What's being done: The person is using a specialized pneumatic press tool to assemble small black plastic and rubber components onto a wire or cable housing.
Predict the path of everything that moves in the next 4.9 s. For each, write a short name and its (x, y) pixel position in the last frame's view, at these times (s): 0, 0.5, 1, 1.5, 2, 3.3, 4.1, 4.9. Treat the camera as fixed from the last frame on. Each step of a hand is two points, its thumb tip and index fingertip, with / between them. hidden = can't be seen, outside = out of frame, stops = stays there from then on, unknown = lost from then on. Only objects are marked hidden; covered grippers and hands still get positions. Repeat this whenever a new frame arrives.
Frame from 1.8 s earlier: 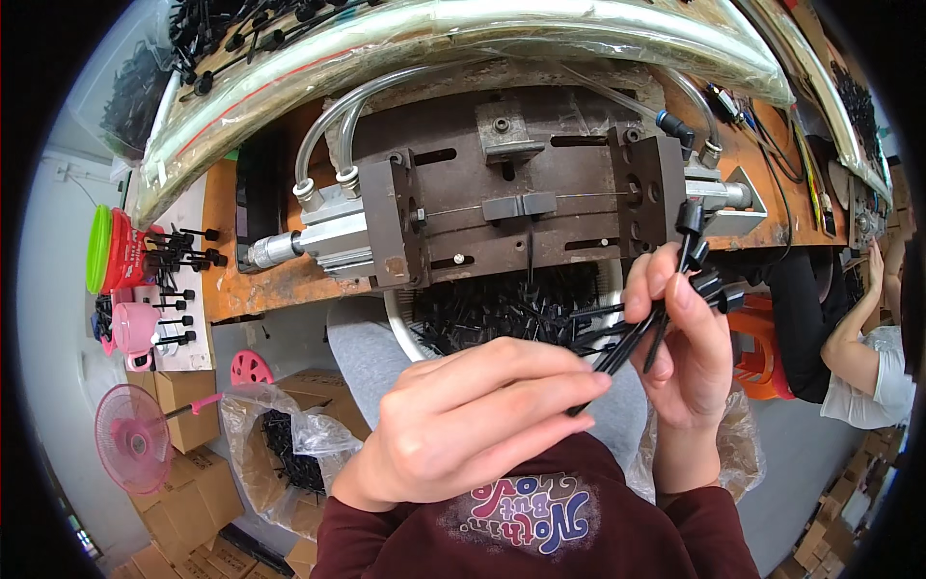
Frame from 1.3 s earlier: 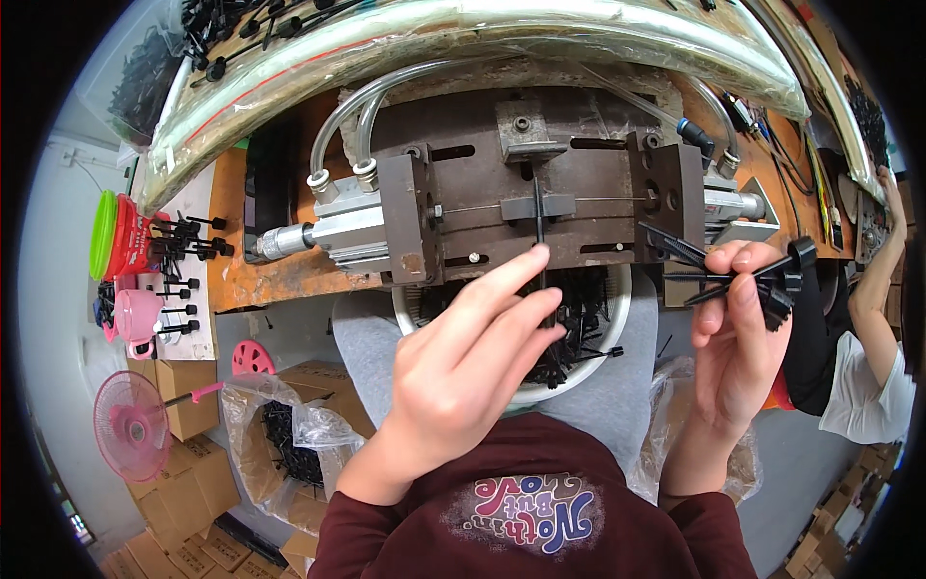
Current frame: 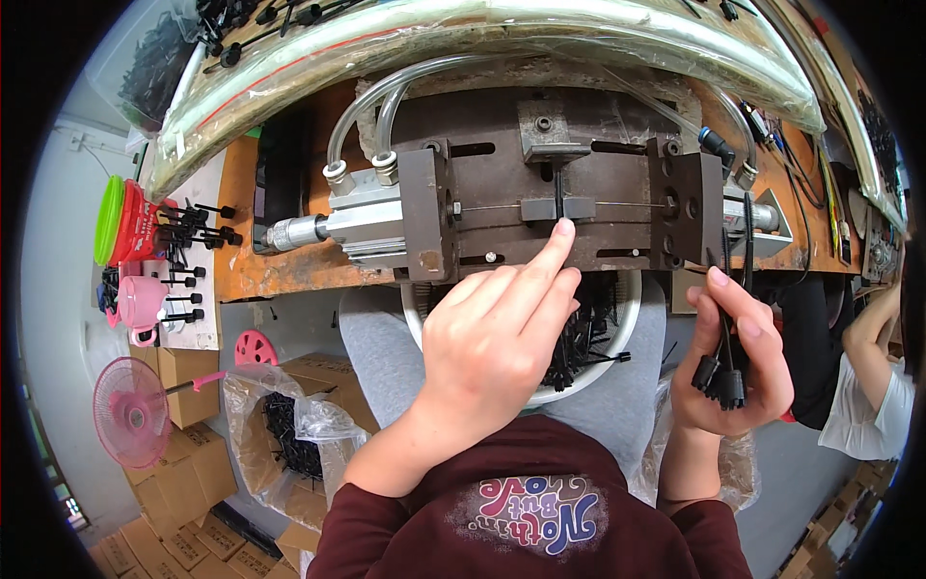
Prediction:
bunch of black plastic applicator wands: (723, 336) (691, 338) (701, 336) (702, 331) (646, 325) (693, 305) hidden hidden
black plastic applicator wand: hidden hidden (569, 236) (556, 203) (559, 247) hidden hidden hidden
black plastic applicator wand: hidden hidden hidden hidden hidden (659, 326) (556, 208) hidden
black plastic applicator wand: hidden hidden hidden hidden hidden (722, 284) (732, 283) (564, 220)
left hand: (565, 311)/(564, 281) (600, 350)/(600, 291) (566, 340)/(575, 303) (553, 301)/(559, 268) (608, 389)/(619, 348) (561, 321)/(559, 270) (557, 306)/(563, 273) (556, 410)/(534, 343)
right hand: (698, 302)/(724, 301) (669, 325)/(680, 304) (669, 316)/(687, 305) (662, 320)/(691, 306) (630, 334)/(631, 298) (643, 317)/(665, 322) (681, 338)/(723, 275) (582, 312)/(582, 283)

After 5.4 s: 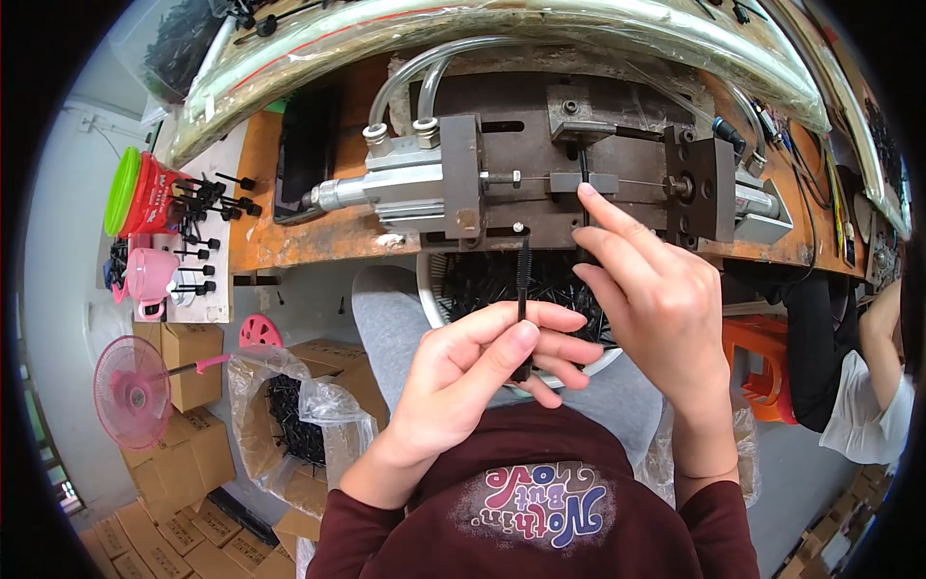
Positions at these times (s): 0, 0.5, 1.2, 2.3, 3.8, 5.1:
black wand with brush tip: (522, 307) (543, 374) hidden hidden hidden hidden
black plastic applicator wand: hidden hidden hidden hidden (256, 197) (600, 376)
left hand: (524, 318)/(567, 319) (544, 388)/(572, 387) (430, 455)/(445, 455) (264, 202)/(246, 198) (275, 211)/(265, 204) (547, 448)/(561, 423)
right hand: (594, 269)/(593, 246) (609, 331)/(578, 321) (856, 170)/(826, 167) (655, 310)/(649, 295) (638, 308)/(633, 299) (641, 317)/(612, 321)

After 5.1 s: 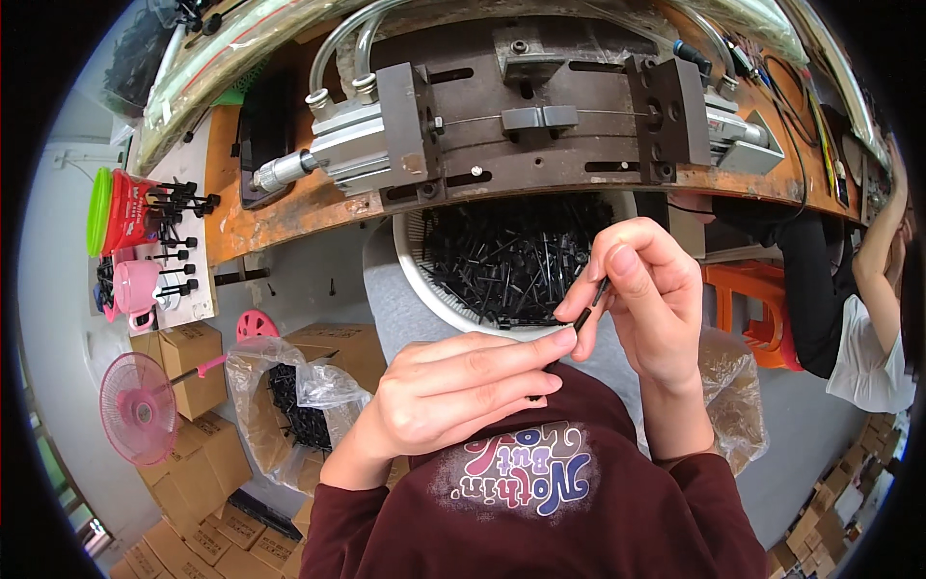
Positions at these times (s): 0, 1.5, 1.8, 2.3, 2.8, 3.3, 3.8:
black plastic applicator wand: (582, 318) (603, 244) (542, 118) (542, 115) (548, 129) hidden hidden
left hand: (535, 403)/(545, 374) (545, 336)/(565, 303) (551, 219)/(550, 186) (551, 210)/(554, 179) (564, 240)/(564, 213) (567, 359)/(576, 318) unknown
right hand: (618, 250)/(587, 257) (600, 250)/(583, 236) (624, 239)/(615, 222) (664, 118)/(654, 98) outside outside outside

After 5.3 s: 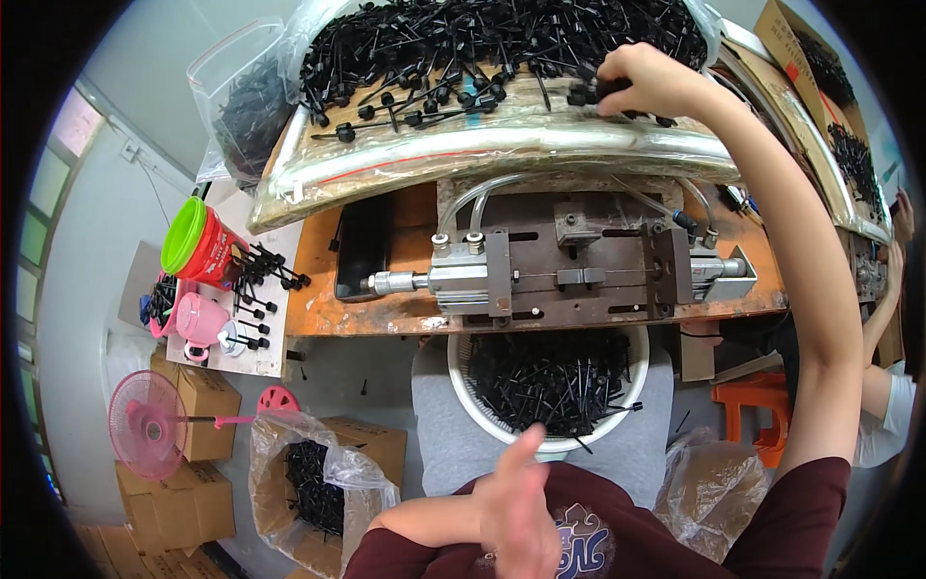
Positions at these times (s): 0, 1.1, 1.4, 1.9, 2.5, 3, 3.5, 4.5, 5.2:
bunch of black plastic applicator wands: (596, 93) (627, 206) (629, 287) (667, 312) (685, 326) (692, 326) (709, 339) (690, 344) (662, 345)
black plastic applicator wand: hidden hidden (598, 334) (579, 290) (582, 271) (584, 291) hidden hidden hidden
black plastic applicator wand: hidden hidden hidden (622, 346) (635, 342) (640, 383) (582, 277) hidden hidden
left hand: outside/(503, 569) (588, 309)/(571, 233) (596, 354)/(599, 308) (565, 357)/(581, 332) (578, 342)/(585, 319) (615, 431)/(631, 390) (586, 346)/(587, 323) (587, 351)/(592, 324) (616, 407)/(631, 376)
right hand: (606, 104)/(610, 84) (633, 172)/(614, 181) (640, 257)/(614, 265) (672, 290)/(653, 296) (697, 308)/(680, 305) (697, 312)/(679, 315) (680, 329)/(686, 309) (658, 336)/(658, 328) (637, 340)/(636, 350)

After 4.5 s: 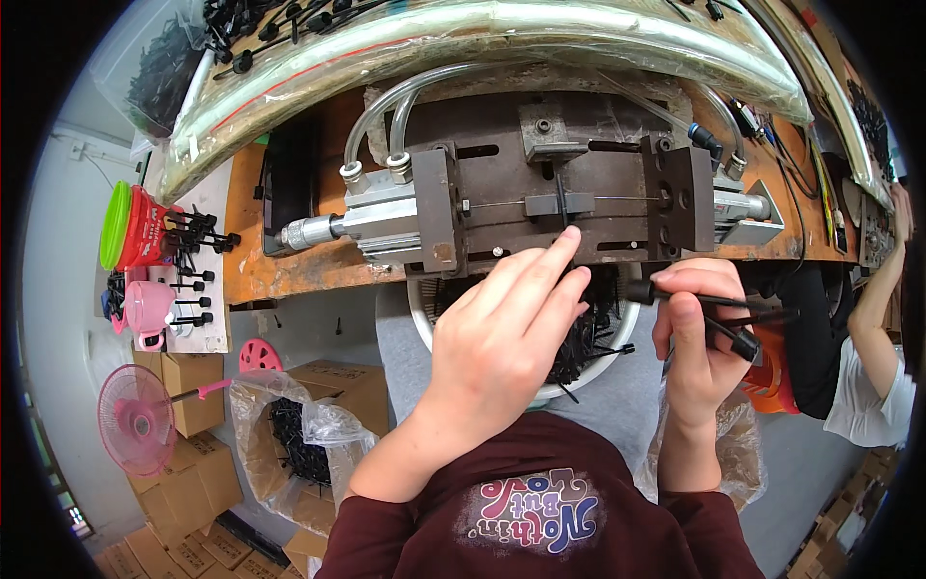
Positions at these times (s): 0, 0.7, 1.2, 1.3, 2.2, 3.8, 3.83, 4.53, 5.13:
bunch of black plastic applicator wands: (709, 311) (670, 308) (681, 318) (684, 319) hidden hidden hidden hidden hidden
black plastic applicator wand: hidden (646, 306) (561, 199) (560, 198) hidden hidden hidden hidden hidden
black plastic applicator wand: hidden hidden (673, 290) (681, 291) (555, 213) hidden hidden hidden hidden
black plastic applicator wand: hidden (678, 318) (700, 321) (701, 320) (728, 294) (561, 190) (562, 187) hidden hidden
black plastic applicator wand: hidden hidden hidden hidden hidden outside outside (589, 222) (563, 192)
black plastic applicator wand: hidden hidden hidden hidden hidden hidden hidden (639, 265) (710, 263)
left hand: (569, 306)/(575, 272) (606, 384)/(629, 350) (564, 292)/(572, 260) (563, 290)/(568, 258) (563, 308)/(572, 274) (571, 287)/(570, 261) (572, 288)/(570, 262) (576, 327)/(592, 286) (566, 289)/(567, 261)
right hand: (667, 296)/(666, 284) (637, 299)/(635, 310) (675, 288)/(658, 280) (678, 291)/(663, 280) (697, 283)/(671, 256) outside outside (636, 234)/(615, 238) (727, 315)/(719, 240)

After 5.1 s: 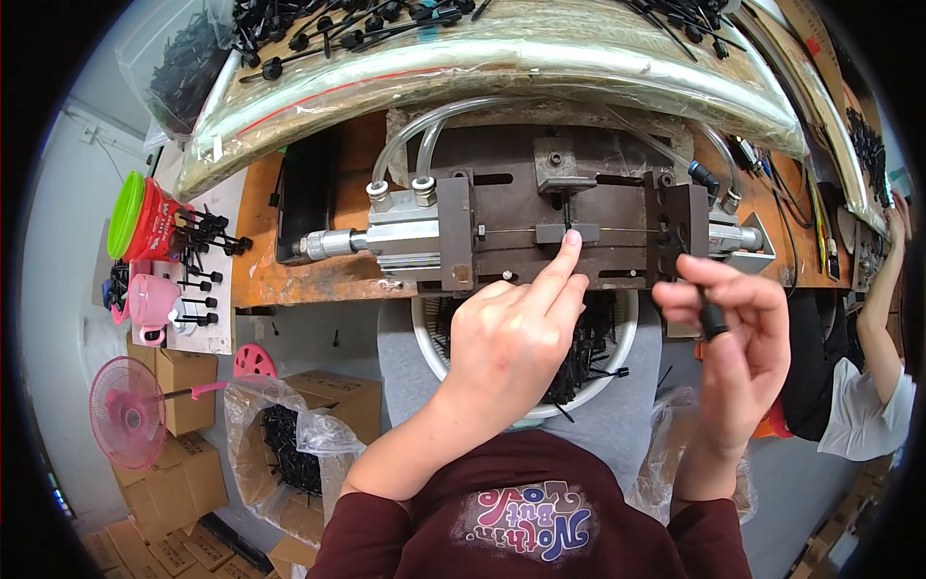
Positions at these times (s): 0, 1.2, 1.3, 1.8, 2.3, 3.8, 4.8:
black plastic applicator wand: (702, 289) (564, 248) (562, 246) hidden hidden hidden hidden
white round basket of black wands: (523, 339) (523, 339) (523, 339) (523, 330) (521, 328) (512, 309) (498, 307)
left hand: (567, 312)/(570, 286) (536, 378)/(537, 354) (493, 342)/(490, 323) (424, 315)/(407, 281) (424, 322)/(409, 291) (402, 281)/(391, 259) (384, 280)/(372, 260)
right hand: (715, 336)/(710, 269) (590, 320)/(596, 281) (602, 339)/(626, 302) (521, 361)/(569, 298) (522, 363)/(557, 287) (595, 360)/(607, 359) (589, 350)/(597, 354)

